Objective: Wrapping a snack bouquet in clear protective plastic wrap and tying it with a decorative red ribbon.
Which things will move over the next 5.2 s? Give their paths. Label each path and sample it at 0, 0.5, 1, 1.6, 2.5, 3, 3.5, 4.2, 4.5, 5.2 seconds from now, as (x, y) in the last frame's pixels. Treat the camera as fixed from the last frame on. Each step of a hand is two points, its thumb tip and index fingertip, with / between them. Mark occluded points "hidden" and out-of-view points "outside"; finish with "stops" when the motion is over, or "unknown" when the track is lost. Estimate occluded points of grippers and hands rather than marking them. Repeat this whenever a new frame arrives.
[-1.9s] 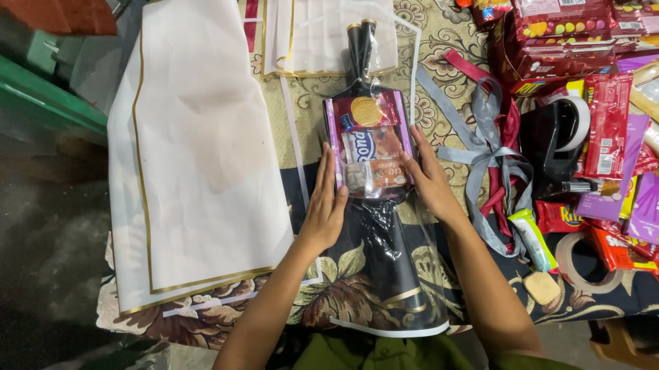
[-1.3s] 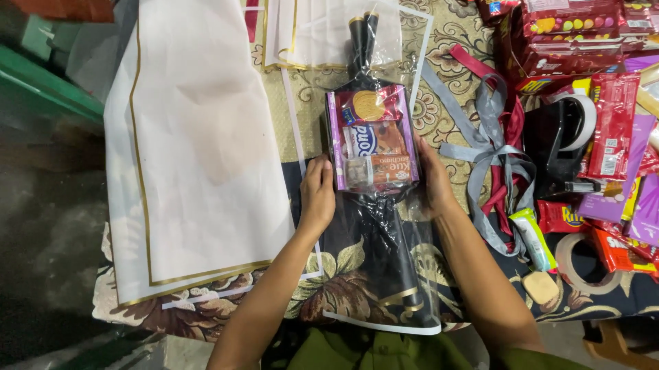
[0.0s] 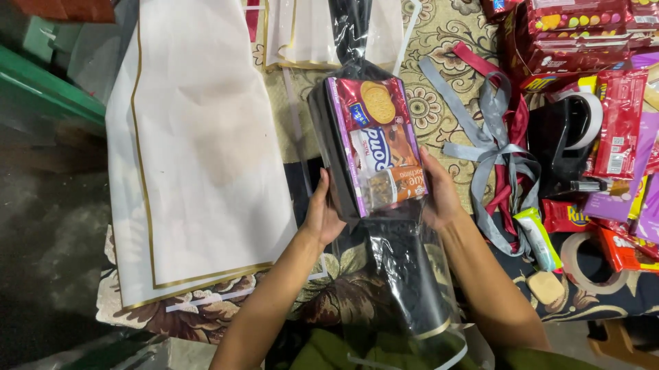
snack bouquet in black paper: (373, 160) (368, 164) (360, 170) (374, 179) (395, 173) (386, 177) (389, 179) (387, 173) stops
clear plastic wrap with white border: (379, 183) (375, 184) (367, 191) (376, 199) (393, 200) (392, 206) (396, 204) (389, 197) stops
left hand: (325, 163)/(354, 162) (314, 163)/(356, 157) (311, 162)/(349, 168) (377, 190)/(331, 154) (426, 185)/(389, 143) (355, 174)/(347, 153) (341, 116)/(343, 91) (329, 157)/(303, 137) (334, 178)/(322, 172) (352, 172)/(342, 154)
right hand: (425, 152)/(404, 153) (413, 157)/(395, 165) (393, 165)/(391, 148) (450, 193)/(397, 148) (423, 158)/(437, 133) (400, 169)/(424, 125) (389, 178)/(422, 124) (399, 176)/(424, 126) (412, 174)/(425, 127) (406, 182)/(427, 122)

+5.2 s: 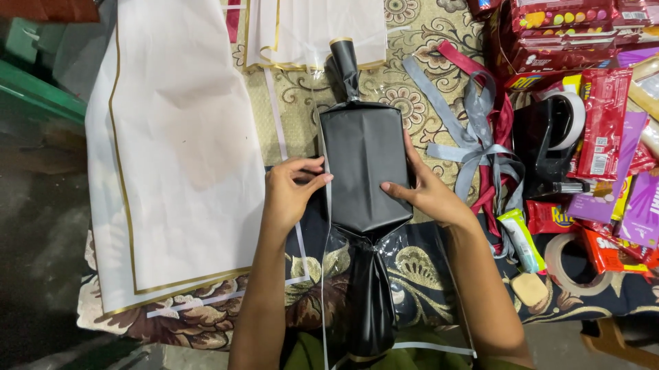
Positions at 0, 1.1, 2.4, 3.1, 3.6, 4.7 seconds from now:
left hand: (331, 176)/(322, 157) (333, 172)/(329, 133) (401, 151)/(399, 117) (411, 161)/(404, 131) (408, 163)/(401, 132) (409, 159)/(401, 137)
right hand: (385, 186)/(407, 124) (406, 161)/(406, 125) (398, 162)/(404, 132) (420, 158)/(414, 148) (425, 158)/(418, 147) (404, 264)/(403, 216)

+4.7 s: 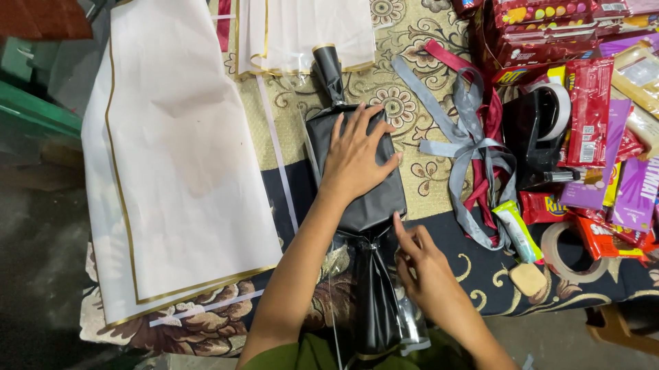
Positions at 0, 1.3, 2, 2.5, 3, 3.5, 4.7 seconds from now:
right hand: (400, 258)/(396, 211) (369, 76)/(376, 78) (345, 23)/(359, 28) (297, 83)/(293, 89) (349, 17)/(351, 18) (546, 161)/(550, 163) (561, 197)/(564, 201)

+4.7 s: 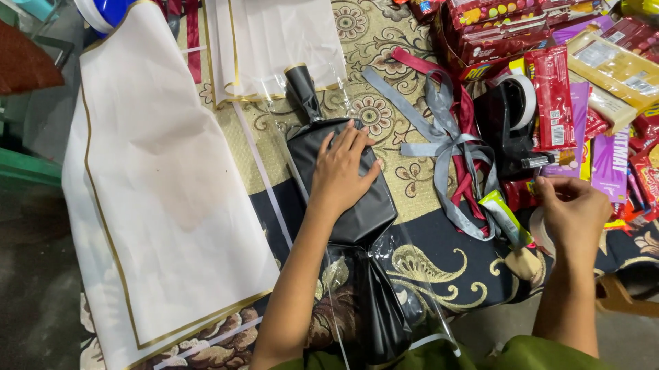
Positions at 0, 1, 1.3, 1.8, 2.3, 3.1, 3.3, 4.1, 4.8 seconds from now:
piece of clear tape: (537, 172) (448, 142) (385, 141) (378, 139) (376, 144) (366, 152) (365, 154) (367, 157) (364, 160)
left hand: (381, 161)/(371, 141) (382, 160)/(371, 139) (380, 163)/(370, 141) (381, 164)/(372, 147) (381, 171)/(368, 144) (383, 172)/(365, 136) (382, 172)/(364, 136) (378, 173)/(362, 129) (380, 171)/(369, 128)
right hand: (541, 179)/(544, 182) (447, 145)/(450, 150) (390, 142)/(391, 145) (385, 139)/(382, 145) (380, 147)/(371, 148) (364, 159)/(359, 159) (362, 160)/(356, 160) (362, 161)/(361, 114) (340, 261)/(338, 261)

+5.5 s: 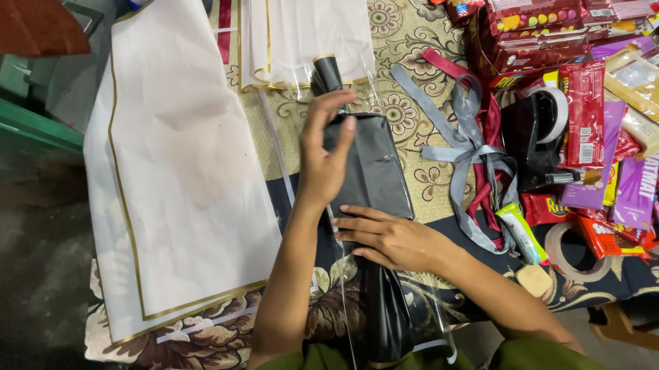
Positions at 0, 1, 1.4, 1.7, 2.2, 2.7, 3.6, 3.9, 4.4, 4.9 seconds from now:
piece of clear tape: hidden hidden hidden hidden hidden hidden (573, 179) (569, 184) (567, 186) (587, 198)
left hand: (350, 120)/(352, 98) (330, 171)/(326, 142) (336, 175)/(333, 143) (331, 174)/(326, 144) (342, 179)/(332, 158) (330, 181)/(334, 158) (330, 185)/(328, 165) stops
right hand: (351, 251)/(339, 236) (382, 185)/(398, 135) (380, 186)/(396, 140) (380, 186)/(395, 139) (381, 185)/(396, 138) (578, 142)/(577, 139) (575, 180)/(574, 188) (569, 183)/(569, 189) (570, 189)/(567, 189) (583, 197)/(581, 197)

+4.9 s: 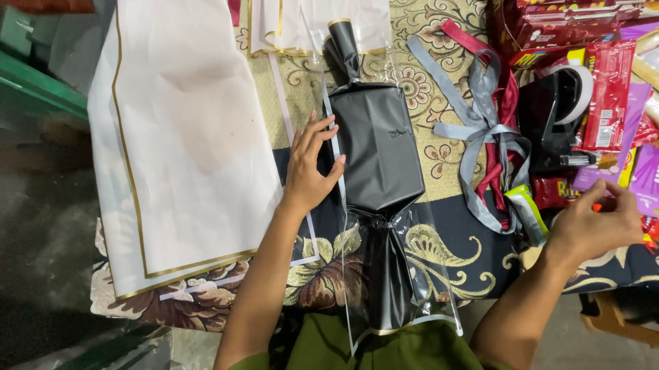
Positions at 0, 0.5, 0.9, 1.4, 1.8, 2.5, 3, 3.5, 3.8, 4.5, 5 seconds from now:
snack bouquet in black paper: (374, 158) (373, 159) (373, 159) (374, 159) (373, 158) (374, 157) (378, 152) (405, 150) (417, 148) (374, 138) (374, 132)
clear plastic wrap with white border: (378, 180) (378, 179) (377, 179) (378, 179) (377, 179) (378, 177) (382, 173) (412, 173) (418, 172) (371, 164) (381, 159)
piece of clear tape: (602, 181) (344, 142) (330, 143) (332, 144) (334, 145) hidden hidden hidden hidden hidden hidden
left hand: (342, 156)/(340, 134) (343, 157)/(341, 131) (344, 157)/(329, 117) (343, 157)/(329, 119) (342, 158)/(331, 119) (342, 157)/(327, 162) (367, 167)/(336, 159) (377, 169)/(372, 156) (383, 168)/(371, 152) (333, 140)/(346, 137) (332, 140)/(336, 123)
right hand: (598, 180)/(596, 180) (351, 147)/(348, 144) (337, 143)/(330, 142) (337, 144)/(333, 131) (341, 146)/(359, 125) (423, 152)/(421, 156) (422, 153)/(415, 150) (467, 153)/(424, 162) (474, 138)/(421, 158) (412, 158)/(410, 142) (414, 146)/(416, 126)

